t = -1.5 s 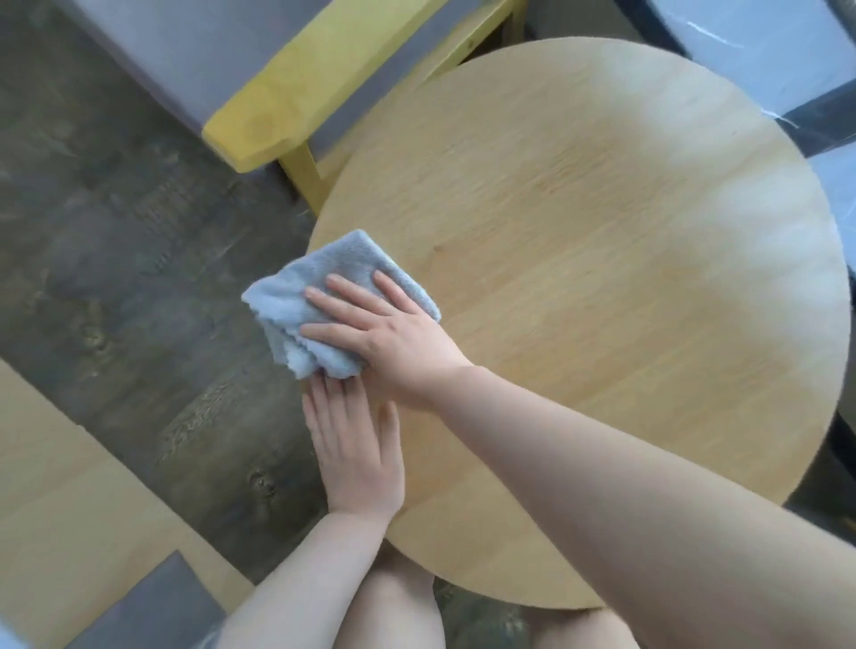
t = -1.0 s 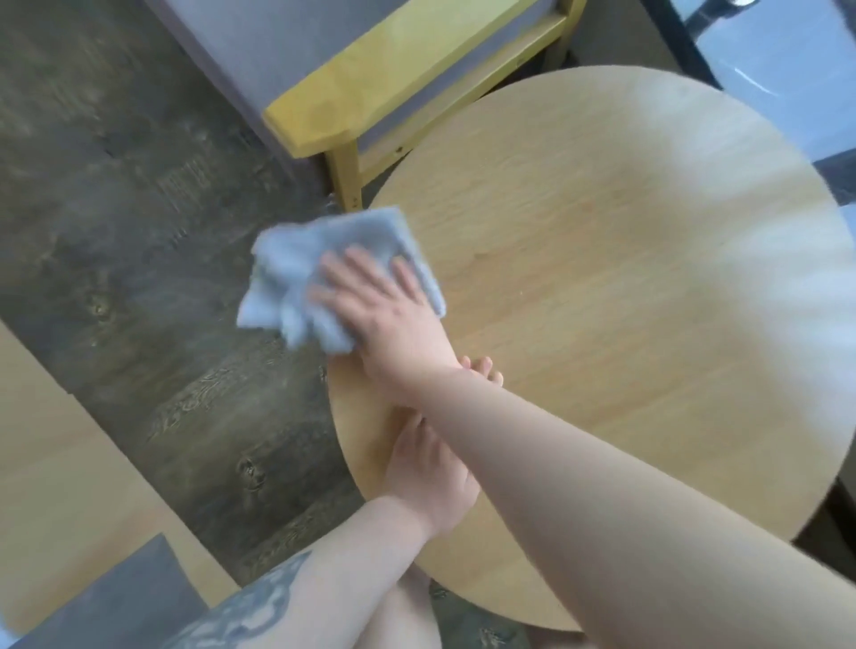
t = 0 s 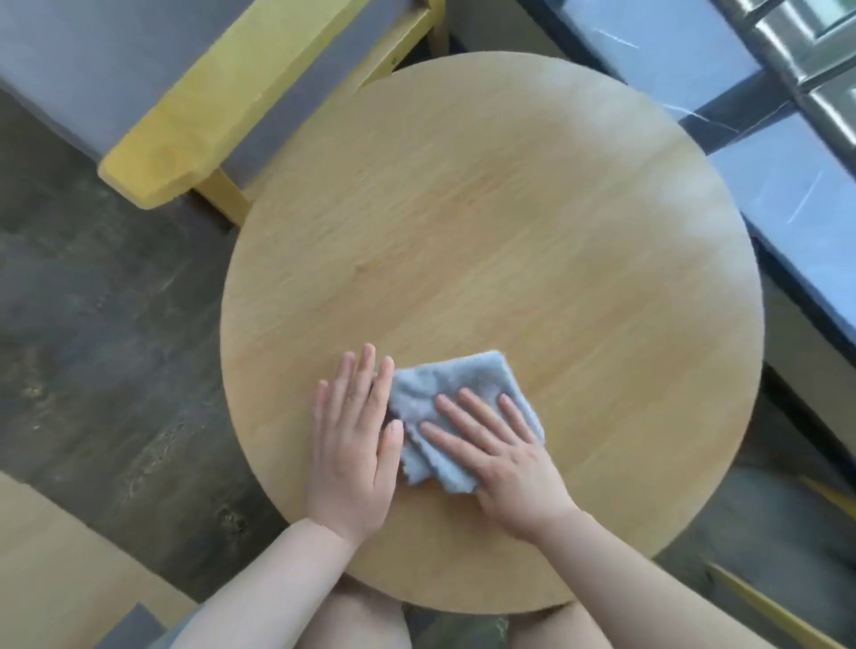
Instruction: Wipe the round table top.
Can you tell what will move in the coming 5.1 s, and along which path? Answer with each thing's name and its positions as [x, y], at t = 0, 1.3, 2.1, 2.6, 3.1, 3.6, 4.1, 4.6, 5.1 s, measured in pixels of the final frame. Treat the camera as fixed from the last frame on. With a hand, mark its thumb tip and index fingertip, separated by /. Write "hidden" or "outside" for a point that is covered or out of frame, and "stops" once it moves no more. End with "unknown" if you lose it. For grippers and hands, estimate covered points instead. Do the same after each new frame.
light gray cleaning rag: [461, 416] [675, 312] [571, 252] [553, 300] [647, 299] [675, 232] [684, 197] [586, 188] [390, 213]
left hand: [392, 413]/[385, 354] [499, 328]/[470, 279] [497, 324]/[474, 269] [445, 341]/[428, 283] [441, 340]/[427, 281] [441, 336]/[421, 276] [441, 336]/[422, 276] [391, 328]/[359, 269] [345, 313]/[281, 260]
right hand: [472, 464]/[429, 420] [660, 347]/[647, 338] [543, 300]/[534, 239] [539, 350]/[517, 294] [612, 331]/[618, 273] [641, 257]/[665, 202] [632, 202]/[671, 158] [534, 207]/[567, 153] [377, 262]/[357, 201]

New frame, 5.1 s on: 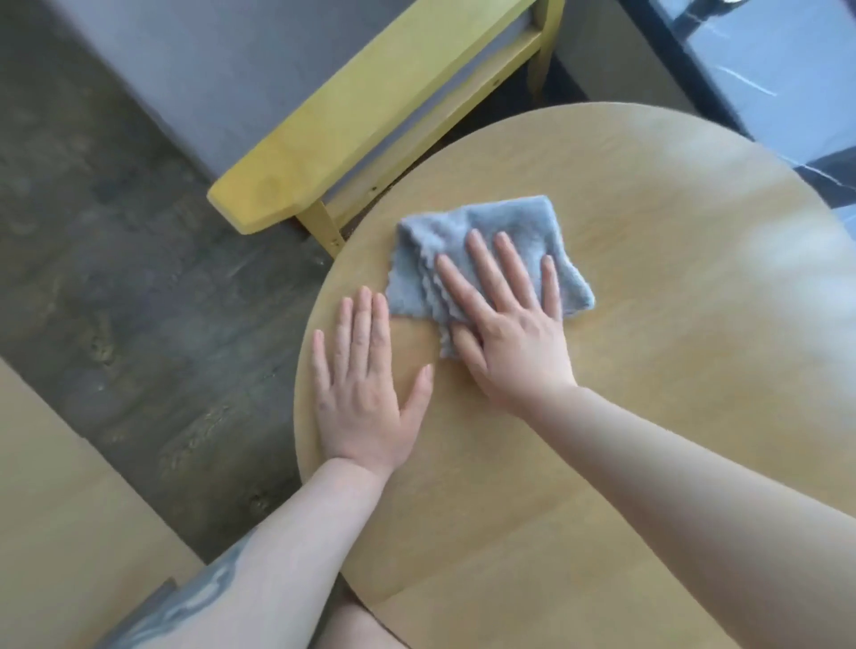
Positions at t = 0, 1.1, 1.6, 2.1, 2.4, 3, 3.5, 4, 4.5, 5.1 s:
light gray cleaning rag: [486, 266] [571, 182] [577, 154] [823, 249] [649, 354] outside outside outside [641, 275] [412, 395]
left hand: [421, 362]/[366, 299] [404, 356]/[351, 294] [481, 348]/[455, 289] [533, 353]/[503, 287] [589, 405]/[589, 340] [634, 401]/[619, 333] [637, 398]/[618, 331] [624, 377]/[624, 323] [439, 336]/[428, 291] [374, 356]/[360, 305]
right hand: [463, 315]/[454, 249] [541, 224]/[549, 152] [555, 195]/[555, 126] [762, 247]/[820, 198] [647, 409]/[621, 361] [787, 398]/[852, 362] [808, 338]/outside [816, 279]/outside [578, 309]/[617, 249] [375, 468]/[355, 412]

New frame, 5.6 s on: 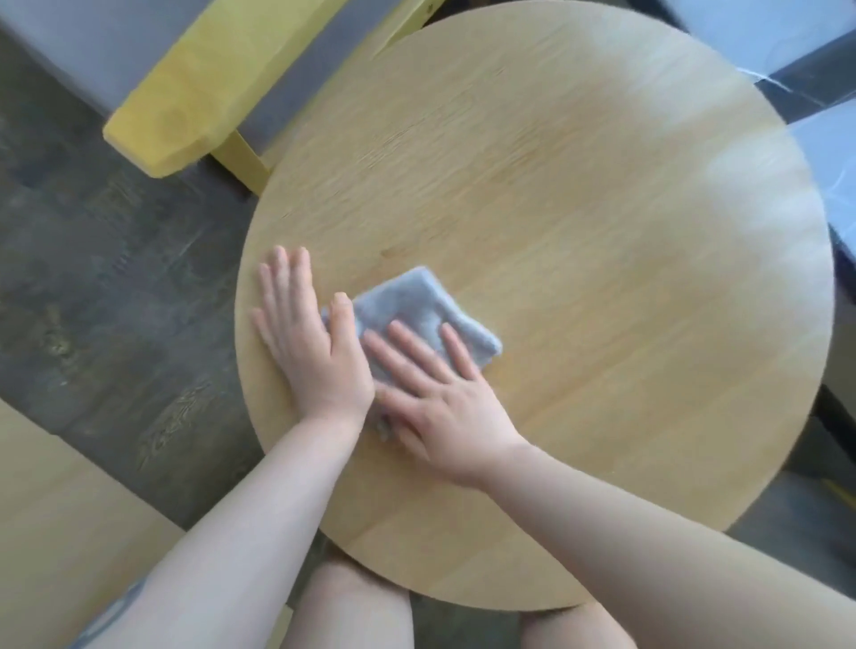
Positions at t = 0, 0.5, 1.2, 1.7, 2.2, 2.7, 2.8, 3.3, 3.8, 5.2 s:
light gray cleaning rag: [409, 340] [566, 435] [753, 397] [782, 336] [702, 185] [371, 187] [432, 124] [482, 120] [628, 91] [698, 491]
left hand: [335, 294]/[296, 246] [532, 377]/[540, 296] [581, 379]/[580, 313] [601, 374]/[584, 305] [515, 394]/[526, 331] [452, 429]/[464, 363] [422, 406]/[424, 341] [392, 369]/[392, 305] [364, 302]/[347, 232] [524, 519]/[519, 453]
right hand: [391, 407]/[360, 355] [539, 484]/[522, 435] [730, 436]/[727, 387] [738, 372]/[755, 317] [653, 238]/[676, 163] [403, 252]/[341, 199] [408, 193]/[406, 102] [418, 156]/[456, 80] [569, 117]/[613, 44] [626, 494]/[675, 454]

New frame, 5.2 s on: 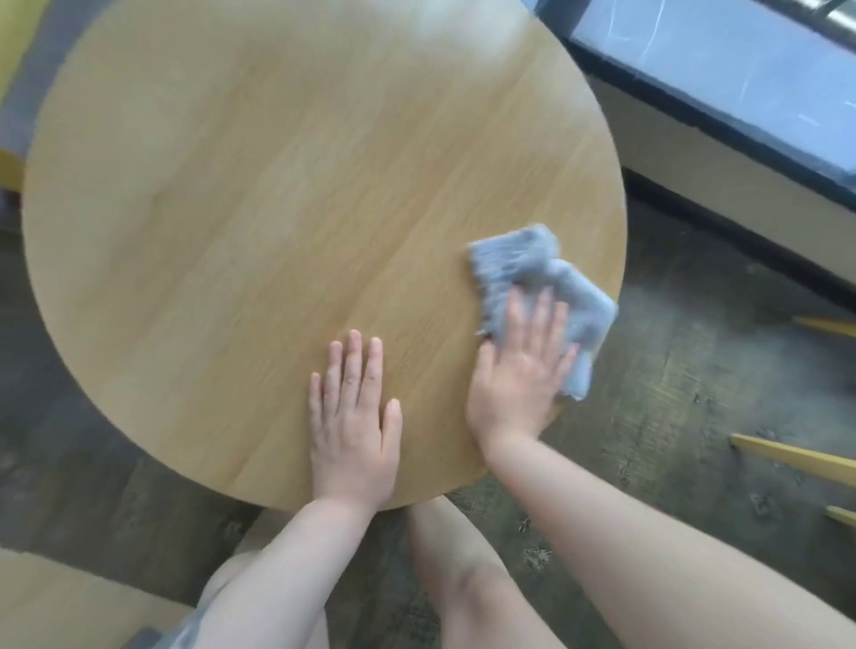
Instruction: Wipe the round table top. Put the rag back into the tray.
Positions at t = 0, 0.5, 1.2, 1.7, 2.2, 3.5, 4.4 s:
light gray cleaning rag: [543, 308] [333, 350] [285, 362] [281, 394] [409, 403] hidden hidden
left hand: [390, 399]/[369, 341] [158, 384]/[112, 342] [57, 324]/[50, 262] [123, 295]/[127, 233] [218, 368]/[214, 305] unknown
right hand: [486, 341]/[509, 283] [277, 397]/[301, 335] [290, 406]/[268, 348] [233, 418]/[274, 377] [354, 408]/[397, 372] unknown

